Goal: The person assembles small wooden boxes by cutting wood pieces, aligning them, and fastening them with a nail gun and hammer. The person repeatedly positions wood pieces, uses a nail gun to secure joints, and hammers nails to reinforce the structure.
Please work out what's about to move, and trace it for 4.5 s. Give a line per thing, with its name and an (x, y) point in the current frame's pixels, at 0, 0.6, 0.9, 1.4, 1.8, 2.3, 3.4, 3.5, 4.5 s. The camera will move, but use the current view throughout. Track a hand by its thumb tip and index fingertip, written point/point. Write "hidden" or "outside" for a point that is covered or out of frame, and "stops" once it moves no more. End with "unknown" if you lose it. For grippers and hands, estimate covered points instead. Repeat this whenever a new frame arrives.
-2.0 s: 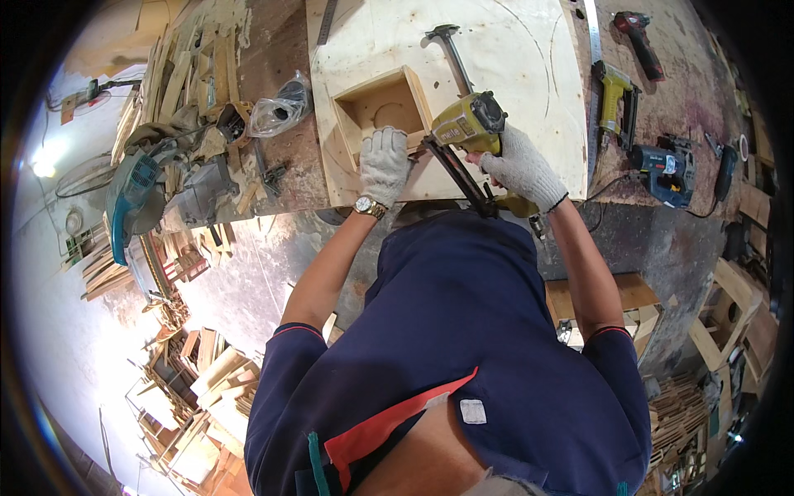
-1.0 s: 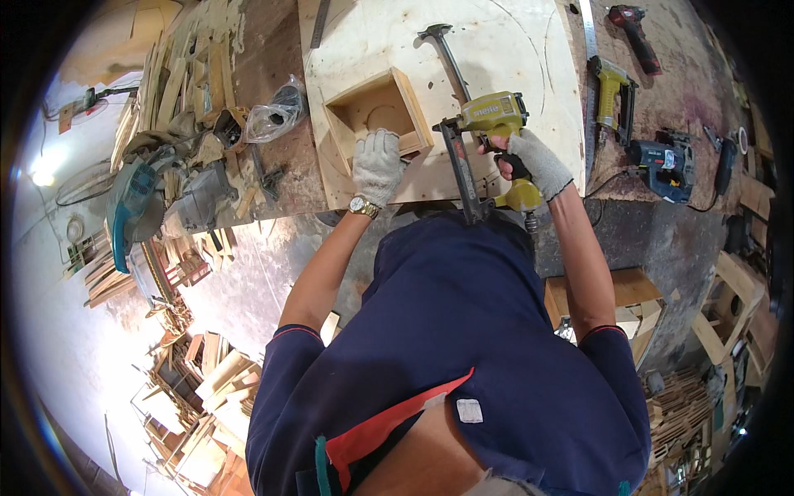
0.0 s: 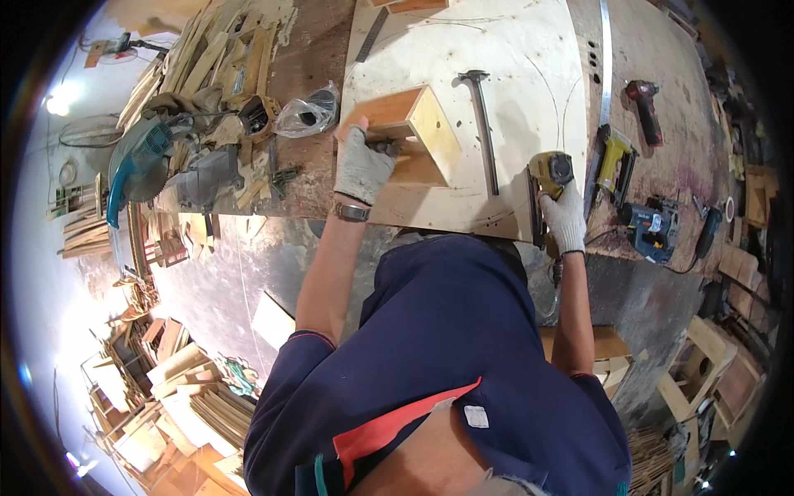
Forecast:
small open wooden box: (402, 136) (410, 167) (410, 156) (410, 119) (406, 119) (405, 120) (430, 123) (431, 123) (437, 118)
yellow-green nail gun with air hose: (550, 188) (552, 193) (548, 193) (545, 185) (516, 159) (520, 156) (489, 133) (485, 132) (437, 143)
left hand: (359, 116)/(376, 116) (397, 141)/(401, 143) (393, 131)/(398, 133) (394, 128)/(400, 135) (387, 124)/(391, 140) (384, 125)/(390, 145) (421, 97)/(402, 93) (424, 99)/(405, 95) (421, 90)/(411, 85)
right hand: (542, 194)/(556, 180) (541, 197)/(558, 184) (538, 199)/(556, 183) (542, 186)/(537, 179) (513, 157)/(500, 156) (515, 156)/(503, 156) (485, 133)/(495, 130) (483, 134)/(493, 130) (445, 146)/(456, 142)

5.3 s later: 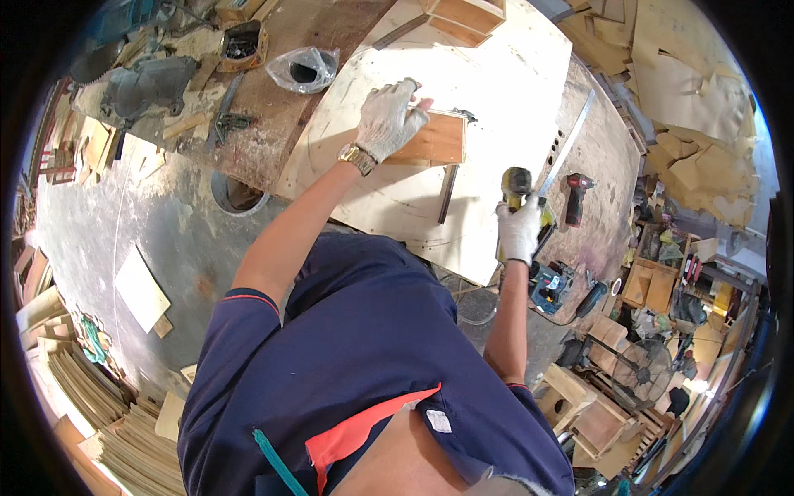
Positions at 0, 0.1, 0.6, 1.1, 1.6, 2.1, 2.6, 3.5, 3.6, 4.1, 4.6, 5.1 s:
small open wooden box: (424, 136) (427, 136) (425, 108) (397, 123) (401, 124) (392, 122) (398, 117) (393, 115) (395, 117) (395, 114) (399, 113) (397, 165)
yellow-green nail gun with air hose: (516, 198) (502, 201) (496, 208) stops
claw hammer: (450, 174) (450, 174) (473, 149) (456, 139) (433, 175) (481, 146) (498, 148) (474, 139) (510, 129) (461, 129) (487, 137) (474, 154)
left hand: (432, 110)/(418, 89) (441, 131)/(428, 89) (412, 145)/(357, 80) (391, 166)/(339, 114) (393, 162)/(341, 113) (384, 140)/(344, 100) (332, 95)/(366, 102) (329, 100)/(353, 96) (329, 103)/(348, 95) (336, 98)/(365, 101) (373, 131)/(352, 90) (396, 108)/(394, 67)
right hand: (499, 206)/(522, 195) (486, 207)/(510, 195) (457, 180)/(458, 179) (452, 186)/(453, 165) (435, 207)/(437, 174) (469, 175)/(478, 159) (489, 183)/(498, 164) (479, 179)/(485, 155) (491, 175)/(500, 151) (470, 167)/(476, 139) (477, 158)/(488, 144) (455, 158)/(453, 153)

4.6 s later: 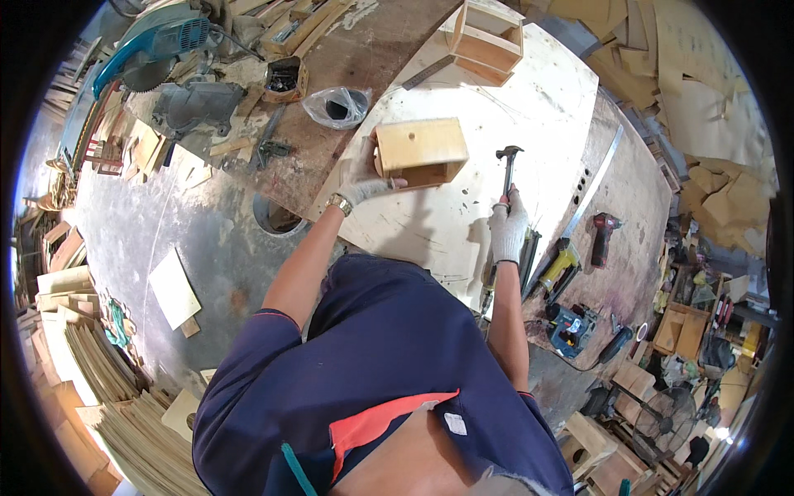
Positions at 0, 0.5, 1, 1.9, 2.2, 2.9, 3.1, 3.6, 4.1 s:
small open wooden box: (421, 151) (417, 200) stops
claw hammer: (509, 176) (495, 193) (494, 199) stops
thin wooden strip: (231, 146) (231, 146) (234, 147) (419, 227) (426, 231) (429, 235) (429, 234) (439, 208) (420, 205)
left hand: (399, 168)/(382, 128) (421, 146)/(420, 108) (261, 146)/(249, 144) (411, 237)/(422, 224) (421, 241)/(426, 228) (429, 243)/(430, 232) (431, 242)/(428, 231) (400, 231)/(399, 217) (365, 229)/(366, 221)
right hand: (499, 197)/(511, 183) (475, 196)/(477, 192) (458, 226)/(472, 210) (477, 230)/(459, 230) (451, 236)/(451, 227) (445, 237)/(456, 226) (443, 241)/(454, 223) (458, 242)/(464, 239) (442, 231)/(446, 229)

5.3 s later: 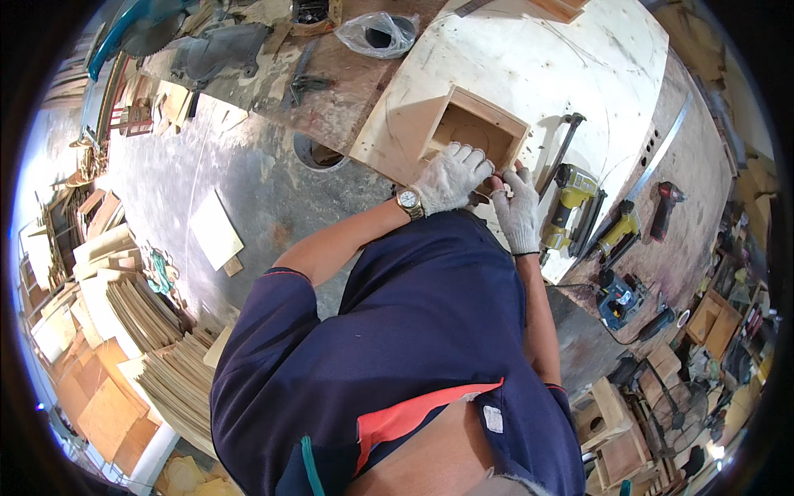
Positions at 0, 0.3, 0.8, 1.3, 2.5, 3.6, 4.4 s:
claw hammer: (561, 151) (561, 151) (560, 144) (546, 209) (536, 201) (538, 191) (446, 127)
thin wooden strip: (478, 181) (474, 183) (468, 175) (464, 172) (471, 173) (465, 159) hidden
left hand: (474, 191)/(481, 170) (471, 190)/(481, 168) (481, 202)/(472, 166) (475, 198)/(466, 164) (477, 188)/(469, 163) (508, 206)/(491, 173) (515, 199)/(504, 178)
right hand: (494, 181)/(498, 173) (495, 177)/(499, 168) (523, 186)/(547, 172) (523, 219)/(520, 214) (524, 209)/(521, 205) (531, 207)/(541, 203) (469, 158)/(461, 132)

